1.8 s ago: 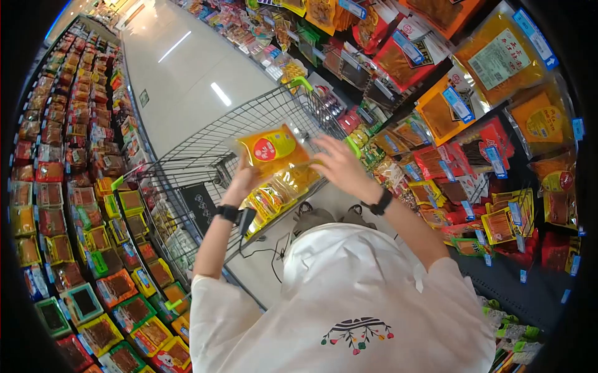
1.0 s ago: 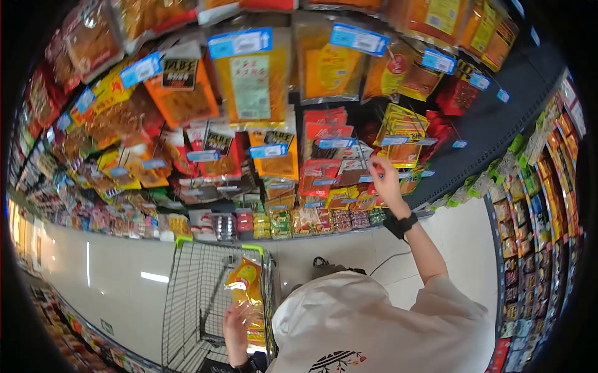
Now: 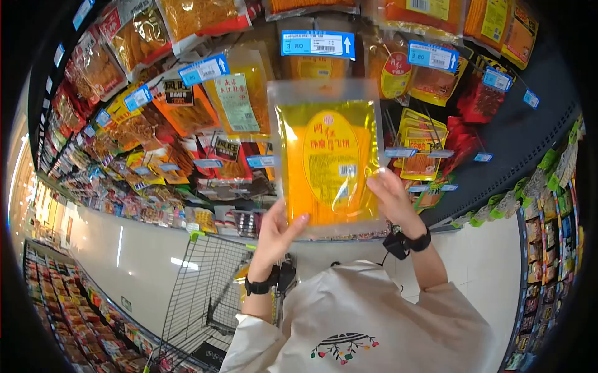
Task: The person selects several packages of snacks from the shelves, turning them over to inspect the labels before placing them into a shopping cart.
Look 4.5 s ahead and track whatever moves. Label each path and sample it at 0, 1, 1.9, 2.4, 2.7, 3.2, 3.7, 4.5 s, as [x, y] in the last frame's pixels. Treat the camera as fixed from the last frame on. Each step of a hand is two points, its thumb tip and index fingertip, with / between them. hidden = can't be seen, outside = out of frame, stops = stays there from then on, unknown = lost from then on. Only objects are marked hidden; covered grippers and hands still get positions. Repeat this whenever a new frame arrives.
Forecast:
yellow snack packet with oval yellow label: [327, 159] [303, 210] [278, 210] [296, 227] [304, 228] [308, 232] [279, 235] [321, 212]
left hand: [303, 213]/[295, 188] [285, 247]/[282, 253] [299, 246]/[290, 230] [290, 254]/[288, 239] [287, 255]/[290, 248] [290, 252]/[287, 239] [277, 253]/[278, 241] [297, 256]/[283, 233]
right hand: [368, 181]/[359, 167] [338, 220]/[333, 218] [319, 259]/[318, 258] [344, 237]/[338, 229] [350, 233]/[346, 229] [351, 228]/[353, 231] [321, 254]/[319, 234] [351, 227]/[345, 222]

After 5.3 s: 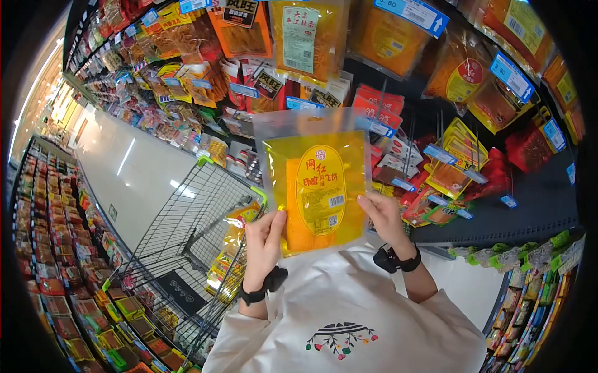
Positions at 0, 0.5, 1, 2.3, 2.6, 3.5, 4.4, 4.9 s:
yellow snack packet with oval yellow label: [316, 184] [327, 231] [286, 197] [237, 219] [241, 224] [227, 222] stops
shredded snack packet with red-white label: hidden hidden hidden hidden hidden outside outside [209, 45]
left hand: [281, 210]/[283, 222] [276, 219]/[288, 207] [257, 234]/[257, 226] [213, 232]/[212, 223] [232, 238]/[232, 231] [205, 229]/[225, 232] outside [169, 112]/[164, 66]
right hand: [360, 202]/[357, 206] [364, 208]/[354, 213] [323, 198]/[315, 188] [246, 212]/[253, 210] [243, 227]/[248, 226] [342, 112]/[342, 105] outside [204, 91]/[224, 43]

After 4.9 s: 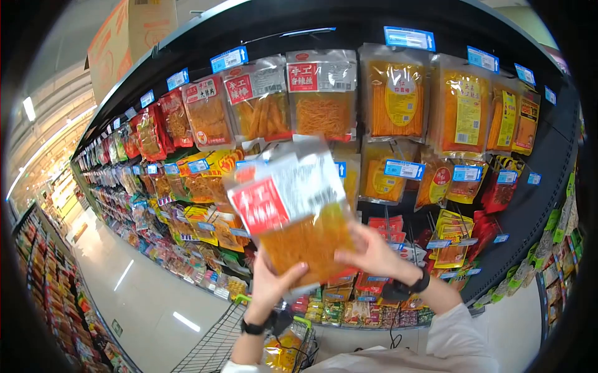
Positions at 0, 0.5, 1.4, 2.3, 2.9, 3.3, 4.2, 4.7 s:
shredded snack packet with red-white label: [294, 216] [291, 278] [267, 285] [316, 299] [291, 313] [306, 313] [300, 299] [269, 309]
left hand: [306, 266]/[283, 234] [294, 307]/[277, 293] [278, 319]/[263, 309] [282, 321]/[293, 314] [297, 335]/[289, 319] [313, 335]/[306, 333] [302, 329]/[296, 323] [295, 335]/[278, 326]
right hand: [336, 254]/[332, 225] [319, 308]/[318, 286] [311, 321]/[310, 320] [327, 302]/[325, 299] [331, 316]/[332, 296] [334, 320]/[336, 314] [331, 308]/[334, 307] [309, 315]/[301, 307]

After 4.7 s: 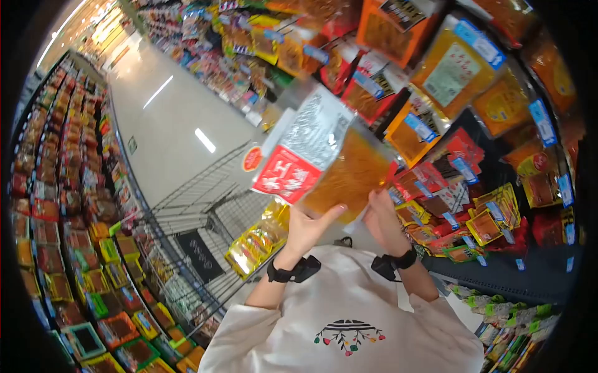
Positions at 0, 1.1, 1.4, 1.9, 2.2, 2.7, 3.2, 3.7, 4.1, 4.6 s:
shredded snack packet with red-white label: [322, 159] [294, 206] [287, 206] stops
shredded snack packet with red-white label: [509, 2] [509, 2] [509, 2] [509, 2] hidden hidden [498, 71] [412, 144] [370, 144] [364, 140]
left hand: [342, 212]/[324, 187] [282, 222]/[277, 214] [266, 237]/[267, 233] [347, 187]/[357, 180] [463, 40]/[456, 32] unknown
right hand: [373, 193]/[362, 176] [363, 202]/[366, 190] [429, 134]/[432, 121] [509, 24]/[533, 49] [505, 15]/[522, 38] unknown

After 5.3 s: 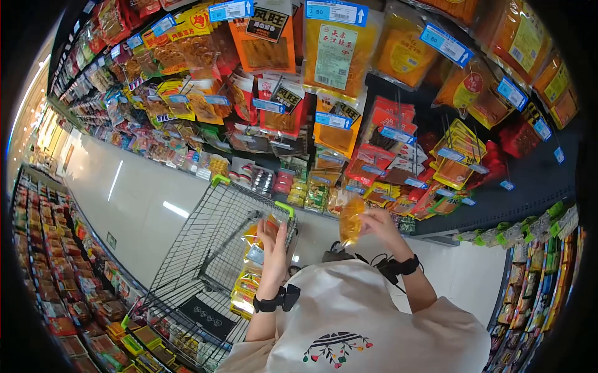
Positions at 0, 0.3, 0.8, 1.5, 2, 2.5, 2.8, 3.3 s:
shredded snack packet with red-white label: [351, 220] [358, 197] [291, 227] [304, 225] [297, 222] [281, 259] [218, 242] [252, 241]
left hand: [280, 227]/[263, 220] [283, 221]/[304, 219] [284, 247]/[280, 226] [300, 238]/[293, 225] [292, 242]/[283, 224] [278, 272]/[271, 263] [215, 248]/[211, 243] [251, 250]/[250, 248]
right hand: [361, 215]/[360, 222] [357, 222]/[360, 223] [337, 263]/[339, 239] [329, 236]/[322, 213] [327, 229]/[322, 218] [297, 242]/[289, 237] [283, 226]/[277, 218] [252, 233]/[257, 228]

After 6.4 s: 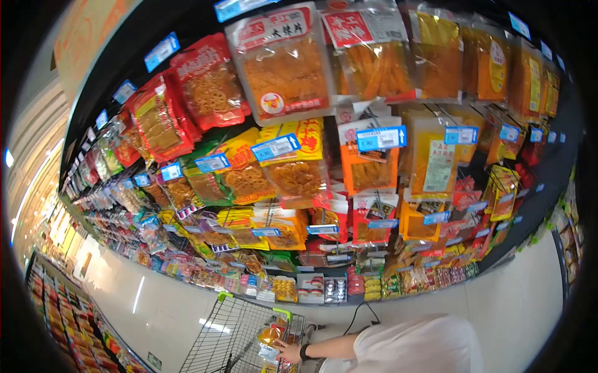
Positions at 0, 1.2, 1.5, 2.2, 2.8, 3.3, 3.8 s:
orange and white snack packet with black label: [370, 157] [371, 170] [373, 236] [297, 281] [319, 274] [300, 295] [331, 315]
wire shopping cart with green corners: [241, 338] [249, 351] stops
left hand: outside/[272, 372] [372, 191]/[367, 189] [369, 264]/[364, 258] [314, 310]/[310, 301] [313, 314]/[287, 299] [314, 326]/[309, 312] [317, 323]/[327, 312]
right hand: [288, 361]/[277, 358] [396, 187]/[396, 189] [402, 258]/[398, 249] [341, 330]/[336, 303] [347, 311]/[347, 307] [339, 319]/[338, 298] [353, 302]/[355, 306]

